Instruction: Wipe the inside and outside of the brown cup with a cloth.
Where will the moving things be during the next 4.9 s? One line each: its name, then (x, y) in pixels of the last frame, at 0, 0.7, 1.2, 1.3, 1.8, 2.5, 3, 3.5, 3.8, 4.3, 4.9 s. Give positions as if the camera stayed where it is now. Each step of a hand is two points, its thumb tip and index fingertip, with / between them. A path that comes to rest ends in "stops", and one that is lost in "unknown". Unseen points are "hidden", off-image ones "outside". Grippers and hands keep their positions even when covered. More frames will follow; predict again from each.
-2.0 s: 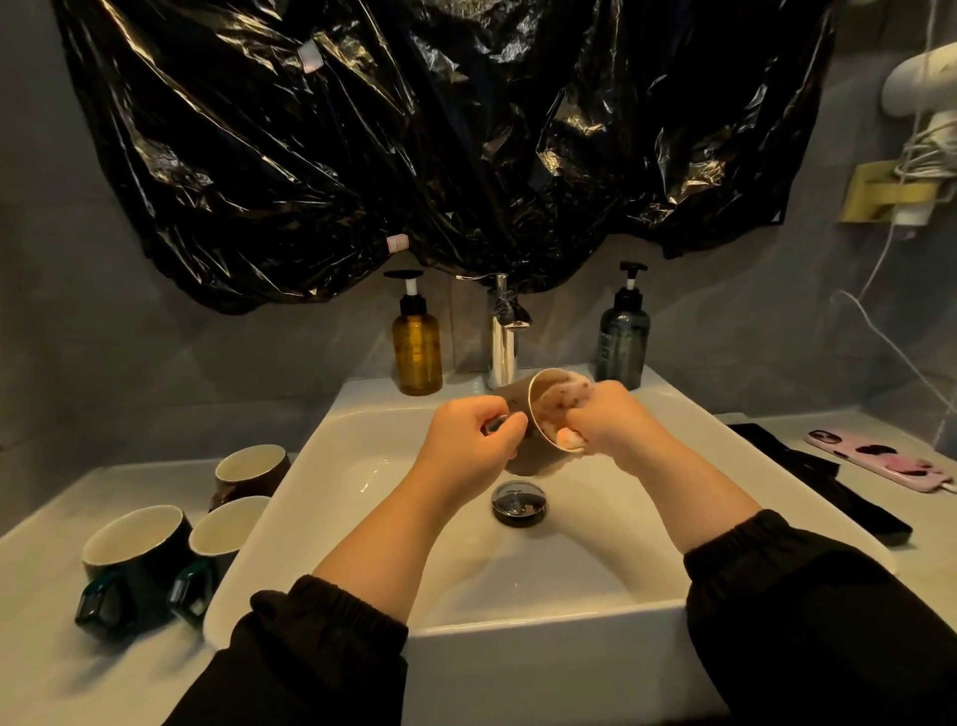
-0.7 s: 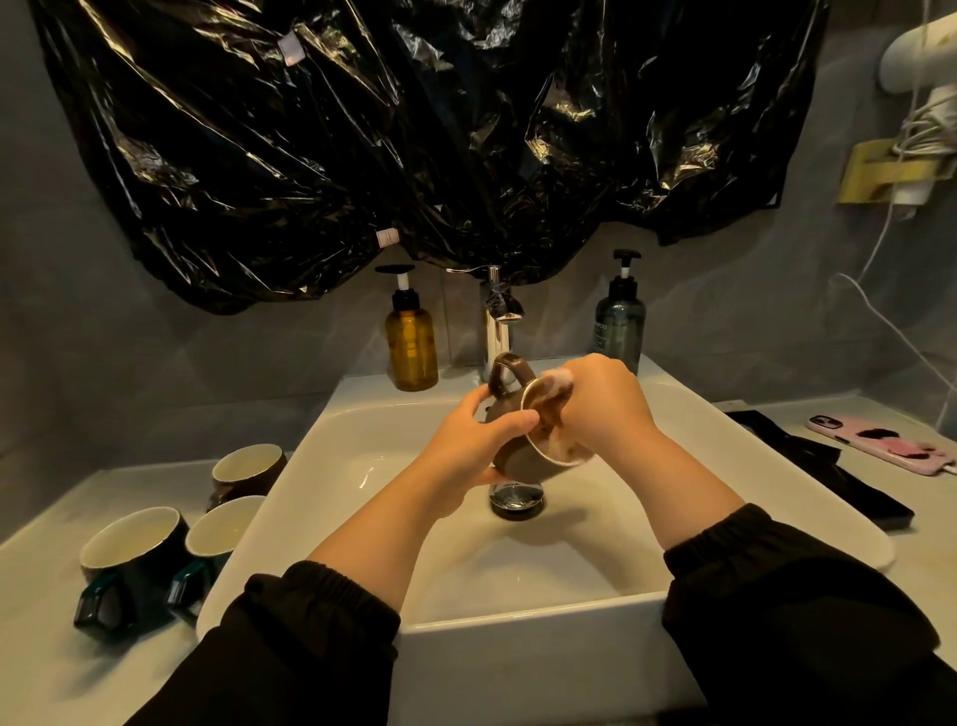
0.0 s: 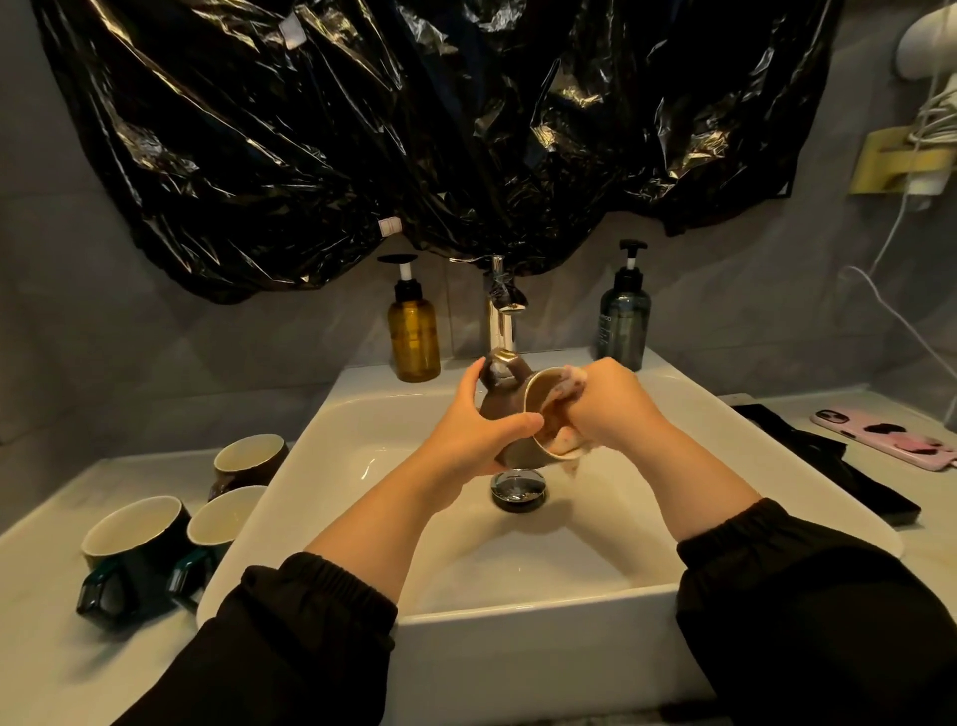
brown ceramic cup: (526, 419) (546, 430) (521, 426) (523, 430) (509, 446) (500, 417) (495, 431) (504, 401) (486, 418) (521, 442) (537, 409)
pink dotted cloth: (562, 404) (563, 379) (548, 406) (541, 391) (522, 388) (523, 381) (484, 383) (567, 424) (490, 362) (573, 451) (615, 436)
left hand: (544, 419)/(489, 360) (544, 411)/(536, 439) (504, 384)/(500, 412) (494, 380)/(495, 404) (488, 376)/(490, 411) (456, 392)/(469, 409) (451, 394)/(467, 409) (440, 388)/(448, 399) (447, 387)/(463, 400) (484, 391)/(488, 418) (546, 452)/(531, 362)
right hand: (567, 406)/(566, 407) (566, 389)/(568, 389) (526, 371)/(521, 393) (539, 361)/(524, 374) (521, 426)/(485, 416) (525, 377)/(514, 351) (501, 418)/(471, 394) (557, 363)/(528, 365) (491, 398)/(468, 380) (512, 417)/(517, 420) (566, 370)/(555, 382)

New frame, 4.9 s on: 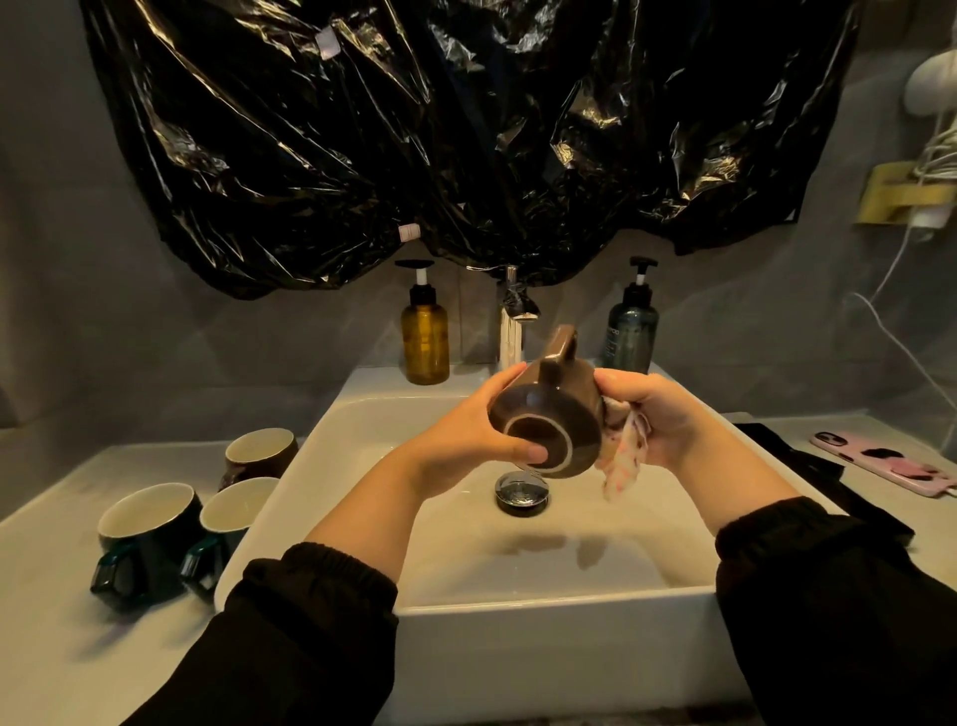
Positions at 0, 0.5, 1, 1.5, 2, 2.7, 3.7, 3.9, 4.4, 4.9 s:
brown ceramic cup: (547, 415) (538, 404) (534, 397) (537, 398) (530, 392) (520, 405) (503, 408) (501, 416) (497, 395) (505, 403)
pink dotted cloth: (622, 445) (606, 398) (605, 430) (599, 421) (600, 407) (600, 429) (535, 375) (518, 384) (544, 383) (532, 373)
left hand: (554, 457)/(542, 370) (550, 442)/(522, 368) (547, 452)/(515, 352) (541, 454)/(514, 351) (541, 448)/(509, 347) (526, 464)/(505, 356) (523, 429)/(488, 375) (527, 427)/(496, 385) (502, 392)/(492, 388) (514, 397)/(490, 383)
right hand: (577, 378)/(565, 390) (616, 345)/(583, 363) (569, 374)/(559, 373) (574, 367)/(564, 369) (576, 370)/(561, 353) (578, 413)/(564, 422) (545, 395)/(522, 354) (532, 409)/(502, 374) (540, 380)/(522, 345) (543, 386)/(516, 349)

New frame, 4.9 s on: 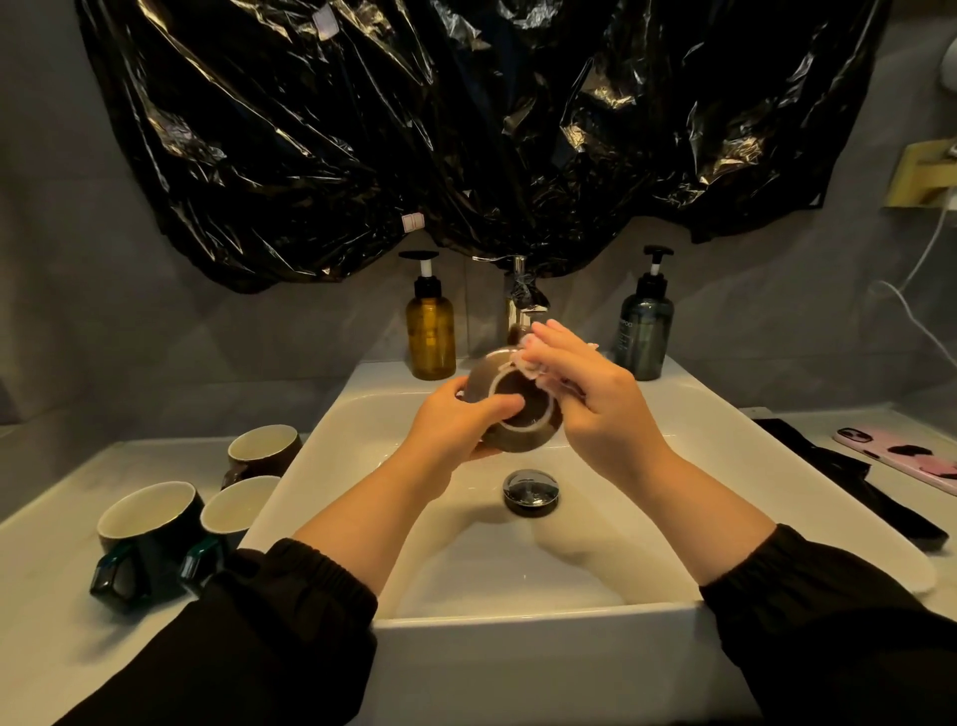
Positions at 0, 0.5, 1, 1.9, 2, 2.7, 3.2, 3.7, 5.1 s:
brown ceramic cup: (513, 400) (492, 398) (509, 404) (532, 401) (531, 395) (531, 378) (527, 397) (501, 382) (500, 396)
pink dotted cloth: (541, 368) (602, 360) (526, 397) (608, 450) (608, 441) (617, 392) (542, 356) (519, 388) (520, 373)
left hand: (522, 394)/(498, 379) (511, 413)/(468, 367) (534, 451)/(487, 345) (540, 456)/(502, 335) (545, 445)/(490, 324) (544, 439)/(507, 333) (543, 454)/(514, 348) (532, 426)/(489, 340) (502, 383)/(493, 400)
right hand: (553, 382)/(524, 343) (607, 346)/(593, 316) (535, 415)/(520, 387) (561, 380)/(557, 399) (577, 385)/(570, 403) (619, 340)/(622, 344) (547, 350)/(528, 335) (543, 384)/(512, 369) (540, 384)/(513, 368)

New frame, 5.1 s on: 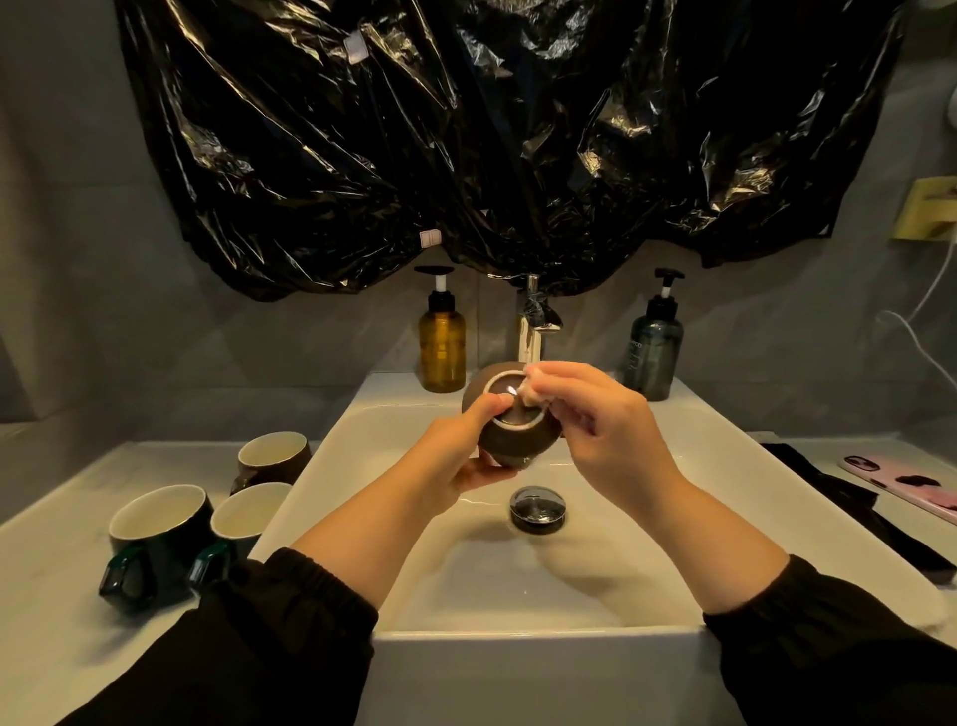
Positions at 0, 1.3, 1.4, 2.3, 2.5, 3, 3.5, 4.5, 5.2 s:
brown ceramic cup: (511, 412) (526, 405) (547, 422) (539, 454) (549, 472) (583, 481) (607, 478) (520, 455) (519, 426)
pink dotted cloth: (534, 391) (590, 409) (637, 478) (612, 457) (643, 494) (676, 486) (683, 508) (536, 427) (544, 397)
left hand: (515, 400)/(504, 416) (497, 380)/(532, 411) (517, 398)/(536, 425) (490, 400)/(498, 420) (503, 413)/(512, 433) (528, 453)/(555, 427) (544, 491)/(554, 475) (509, 412)/(509, 420) (514, 413)/(510, 423)
right hand: (553, 402)/(527, 385) (574, 371)/(565, 383) (590, 372)/(584, 392) (560, 387)/(550, 405) (557, 438)/(562, 455) (602, 425)/(597, 430) (587, 444)/(594, 461) (550, 428)/(524, 426) (560, 405)/(533, 394)

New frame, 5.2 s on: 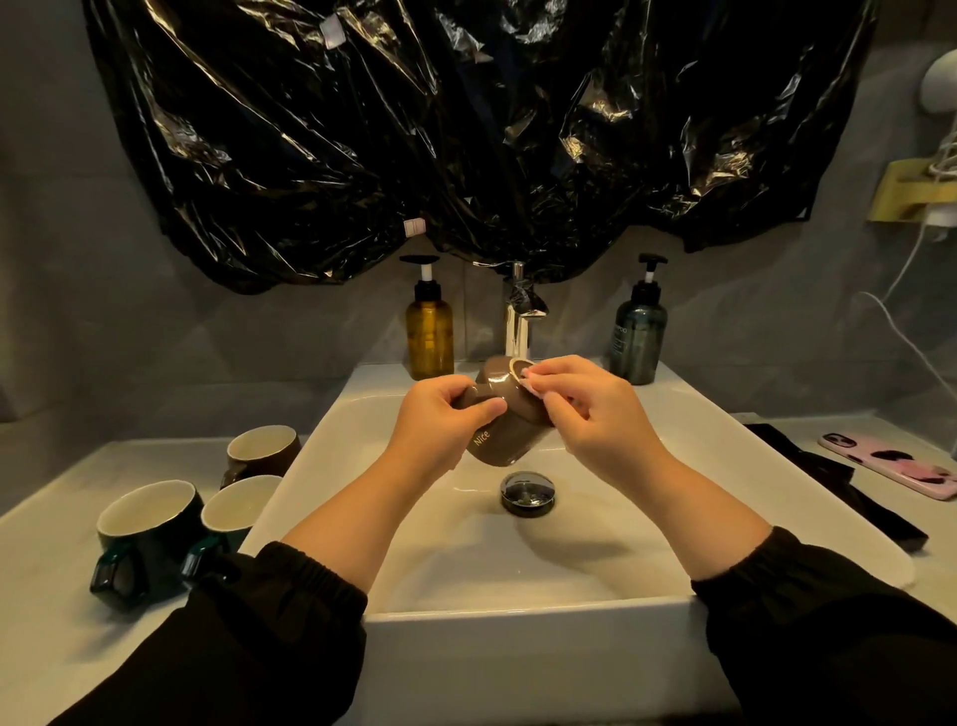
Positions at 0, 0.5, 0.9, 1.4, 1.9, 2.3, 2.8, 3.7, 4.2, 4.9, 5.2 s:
brown ceramic cup: (507, 412) (525, 440) (497, 418) (512, 424) (528, 433) (503, 404) (503, 401) (508, 395) (542, 407) (549, 399) (535, 415)
pink dotted cloth: (531, 382) (555, 395) (558, 430) (582, 464) (576, 429) (561, 425) (558, 425) (526, 362) (569, 497) (576, 477) (573, 480)
left hand: (501, 399)/(497, 409) (519, 431)/(510, 439) (499, 403)/(496, 409) (508, 416)/(501, 423) (516, 421)/(508, 430) (477, 382)/(484, 390) (454, 381)/(470, 399) (446, 363)/(465, 395) (519, 413)/(519, 441) (472, 387)/(484, 422) (491, 423)/(504, 432)
right hand: (546, 389)/(519, 379) (568, 399)/(544, 371) (537, 382)/(519, 388) (558, 407)/(543, 409) (547, 371)/(527, 366) (559, 377)/(541, 353) (566, 383)/(540, 361) (549, 386)/(524, 375) (577, 349)/(525, 402) (540, 390)/(537, 379) (521, 418)/(526, 368)

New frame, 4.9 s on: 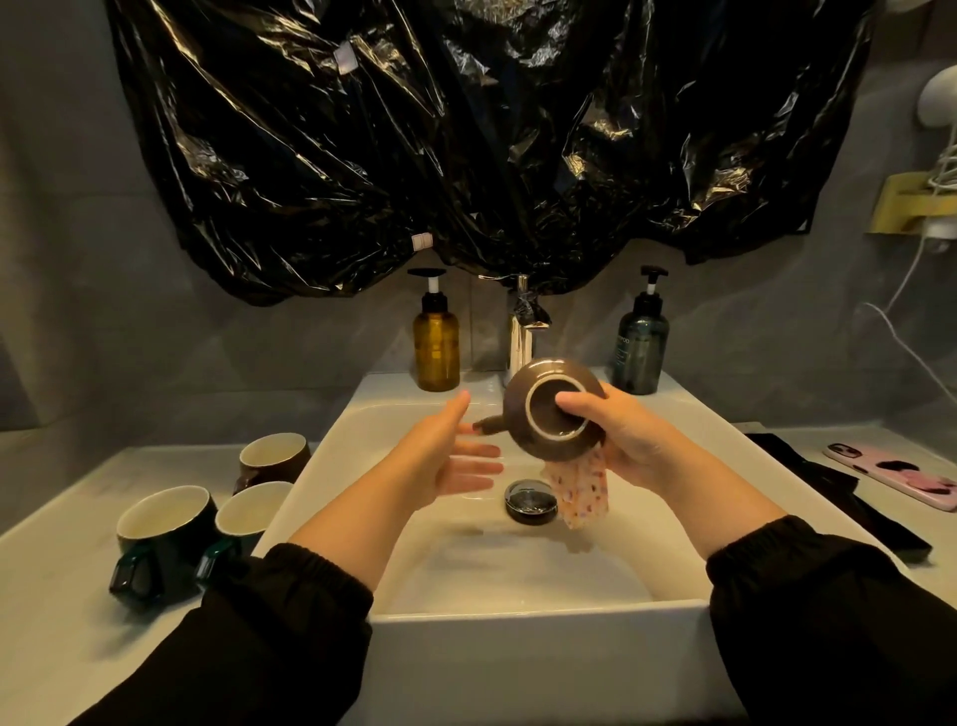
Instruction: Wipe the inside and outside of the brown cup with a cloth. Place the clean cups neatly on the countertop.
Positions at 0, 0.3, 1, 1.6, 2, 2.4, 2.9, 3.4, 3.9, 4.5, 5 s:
brown ceramic cup: (552, 409) (538, 424) (494, 425) (506, 419) (523, 405) (513, 424) (477, 424) (397, 392) (103, 377) (13, 499) (77, 473)
pink dotted cloth: (579, 485) (576, 488) (513, 403) (556, 477) (558, 475) (551, 500) (521, 494) (490, 463) (191, 464) (123, 706) (123, 706)
dark green mug: (166, 545) (166, 545) (166, 545) (166, 545) (166, 545) (166, 545) (166, 545) (166, 545) (166, 545) (156, 533) (163, 494)
left hand: (477, 397)/(489, 431) (496, 432)/(508, 441) (461, 405)/(467, 417) (468, 406)/(479, 416) (465, 392)/(481, 398) (456, 377)/(463, 408) (428, 423)/(442, 443) (349, 401)/(362, 423) (39, 395)/(56, 403) outside (44, 501)/(48, 507)
right hand: (543, 400)/(541, 390) (524, 427)/(530, 378) (525, 419)/(495, 385) (530, 389)/(511, 376) (563, 368)/(535, 377) (529, 406)/(504, 432) (503, 390)/(499, 423) (477, 381)/(467, 404) (127, 375)/(118, 408) (100, 534)/(166, 474) (115, 495)/(166, 446)

